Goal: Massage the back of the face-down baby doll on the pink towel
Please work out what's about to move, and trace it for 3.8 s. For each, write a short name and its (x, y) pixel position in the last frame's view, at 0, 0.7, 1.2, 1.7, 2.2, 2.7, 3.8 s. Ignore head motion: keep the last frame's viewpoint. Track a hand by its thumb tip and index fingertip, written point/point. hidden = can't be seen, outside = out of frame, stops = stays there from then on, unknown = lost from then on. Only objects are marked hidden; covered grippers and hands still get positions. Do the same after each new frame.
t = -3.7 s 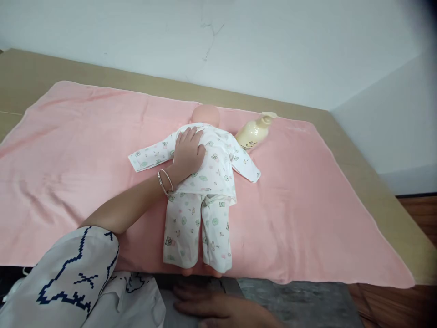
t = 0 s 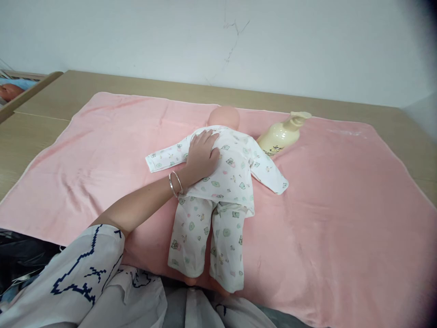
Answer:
left hand: (214, 149)/(220, 136) (213, 149)/(219, 136) (214, 149)/(219, 135) (212, 147)/(215, 134) (212, 143)/(214, 134) (211, 146)/(213, 136) (262, 95)/(275, 100)

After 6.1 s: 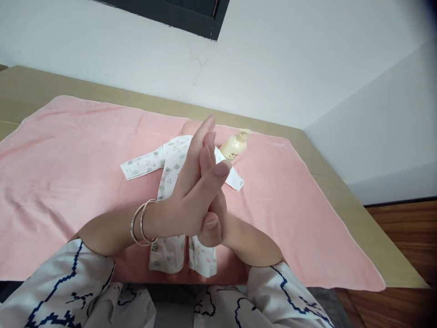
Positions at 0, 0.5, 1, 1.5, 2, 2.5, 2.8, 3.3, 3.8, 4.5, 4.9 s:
left hand: (225, 166)/(228, 118) (214, 153)/(230, 123) (165, 96)/(176, 85) (191, 144)/(195, 141) (192, 147)/(195, 144) (189, 150)/(192, 142) (186, 149)/(193, 142) (186, 149)/(191, 140) (188, 149)/(190, 141) (192, 152)/(191, 142) (192, 153)/(191, 146)
right hand: (204, 217)/(225, 151) (199, 201)/(218, 153) (183, 180)/(171, 143) (192, 150)/(187, 141) (195, 150)/(190, 141) (191, 154)/(191, 142) (186, 165)/(178, 152) (185, 166)/(177, 153) (193, 158)/(194, 145) (198, 155)/(202, 151) (199, 154)/(202, 149)

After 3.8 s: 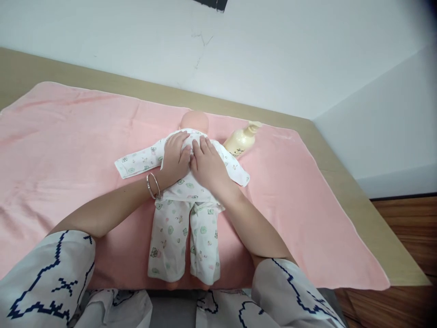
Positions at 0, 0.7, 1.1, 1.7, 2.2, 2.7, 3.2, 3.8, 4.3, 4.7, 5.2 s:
left hand: (188, 146)/(190, 136) (192, 148)/(192, 137) (193, 149)/(192, 141) (193, 149)/(193, 141) (194, 149)/(191, 137) (196, 152)/(197, 145) (194, 149)/(191, 140) (188, 149)/(185, 135) (194, 155)/(192, 140) (190, 147)/(190, 136) (191, 147)/(189, 137)
right hand: (194, 155)/(195, 140) (199, 152)/(203, 147) (200, 151)/(204, 144) (199, 147)/(203, 136) (200, 148)/(201, 136) (199, 148)/(200, 135) (198, 152)/(199, 140) (195, 155)/(198, 141) (201, 147)/(201, 137) (196, 150)/(199, 138) (202, 146)/(202, 136)

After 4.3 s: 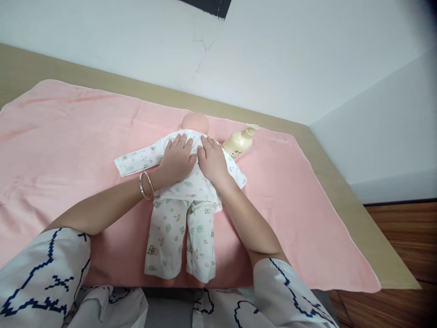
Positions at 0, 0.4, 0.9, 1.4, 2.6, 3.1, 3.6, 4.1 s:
left hand: (193, 155)/(191, 141) (189, 148)/(189, 137) (190, 147)/(189, 137) (189, 142)/(188, 134) (201, 158)/(205, 148) (231, 115)/(240, 115) (215, 114)/(224, 115) (189, 128)/(199, 128)
right hand: (200, 148)/(201, 138) (195, 150)/(198, 138) (201, 146)/(201, 136) (202, 147)/(199, 131) (254, 129)/(259, 99) (248, 138)/(245, 123) (247, 136)/(242, 129) (236, 140)/(239, 128)

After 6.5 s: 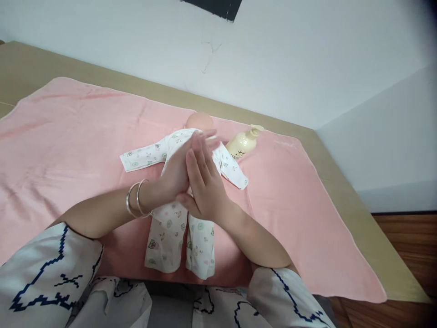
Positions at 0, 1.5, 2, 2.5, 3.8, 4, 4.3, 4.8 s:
left hand: (196, 139)/(203, 130) (184, 138)/(188, 137) (189, 141)/(193, 137) (193, 147)/(192, 137) (193, 146)/(195, 139) (194, 146)/(195, 138) (197, 152)/(197, 145) (195, 150)/(193, 142)
right hand: (167, 199)/(169, 156) (189, 162)/(187, 146) (193, 158)/(191, 143) (201, 147)/(204, 136) (200, 151)/(202, 142) (199, 149)/(201, 137) (200, 149)/(201, 137) (201, 152)/(201, 143)

